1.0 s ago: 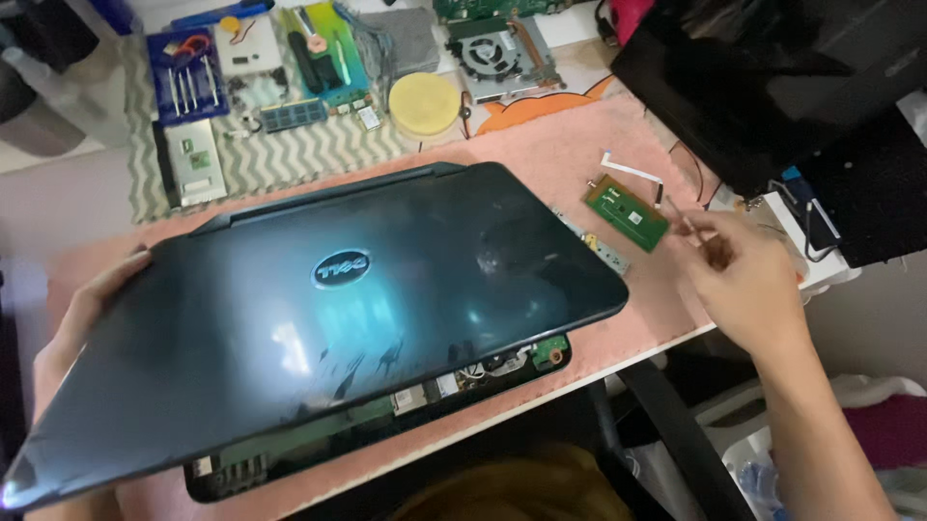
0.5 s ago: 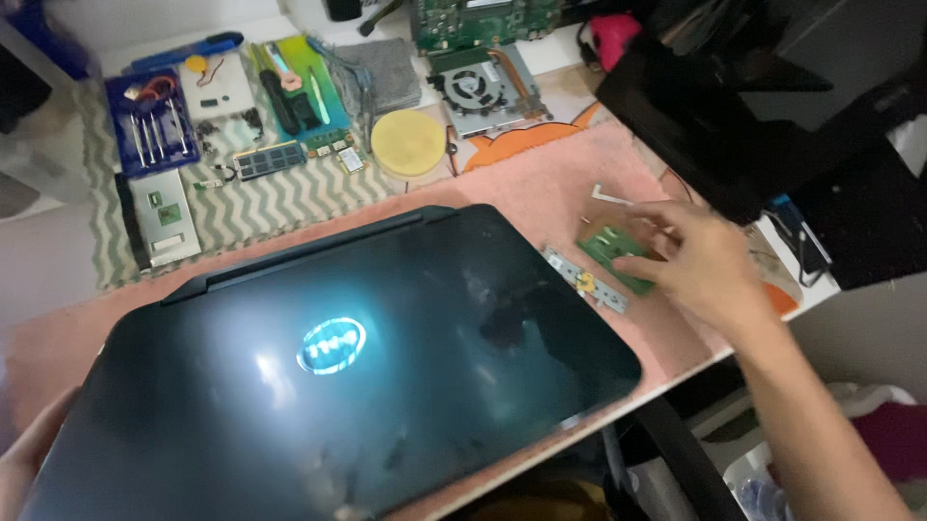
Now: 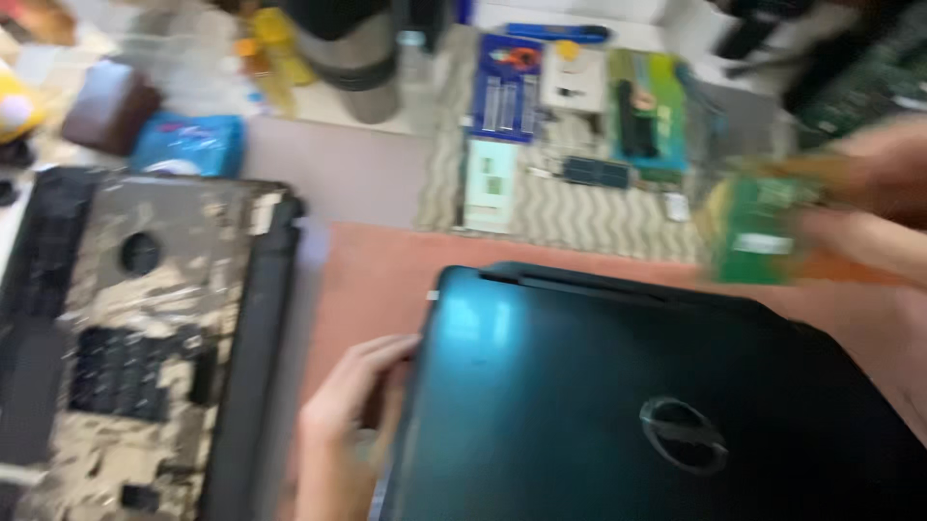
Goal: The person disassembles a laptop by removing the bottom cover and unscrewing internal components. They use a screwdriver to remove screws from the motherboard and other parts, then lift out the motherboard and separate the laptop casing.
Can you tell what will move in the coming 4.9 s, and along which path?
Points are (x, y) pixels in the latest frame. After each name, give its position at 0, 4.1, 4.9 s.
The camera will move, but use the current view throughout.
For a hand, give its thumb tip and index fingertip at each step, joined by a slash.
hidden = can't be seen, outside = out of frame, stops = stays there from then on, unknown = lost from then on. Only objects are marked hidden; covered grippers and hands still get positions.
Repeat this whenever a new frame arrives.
green touchpad circuit board: (760, 224) (496, 176) (496, 176)
small silver screwdriver: hidden (788, 166) (660, 25)
right hand: (796, 236)/(790, 185) (765, 199)/(773, 208) (652, 72)/(639, 64)

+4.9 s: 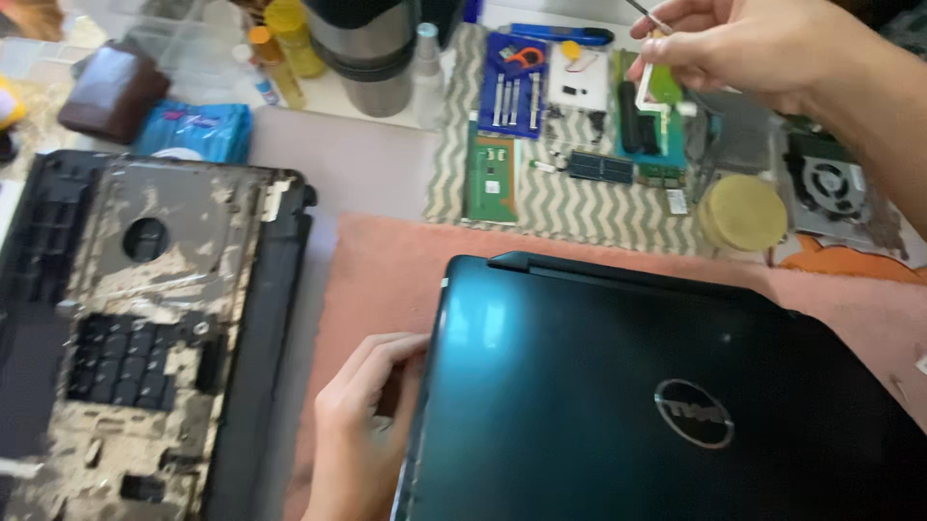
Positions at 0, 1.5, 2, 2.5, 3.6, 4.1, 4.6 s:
black Dell laptop lid: (681, 417) hidden hidden (657, 404) hidden (555, 390) (668, 406)
white ribbon cable with dark end: outside outside outside (640, 105) hidden hidden hidden
short bent white ribbon cable: (650, 98) (453, 178) stops
perforated metal bracket: hidden outside outside outside outside outside (799, 174)
small silver screwdriver: (650, 17) outside outside hidden (923, 386) (914, 414) hidden
right hand: (644, 63)/(630, 57) outside (913, 376)/outside (630, 127)/(641, 127) (889, 407)/(911, 409) (880, 435)/(881, 423) (732, 191)/(735, 147)

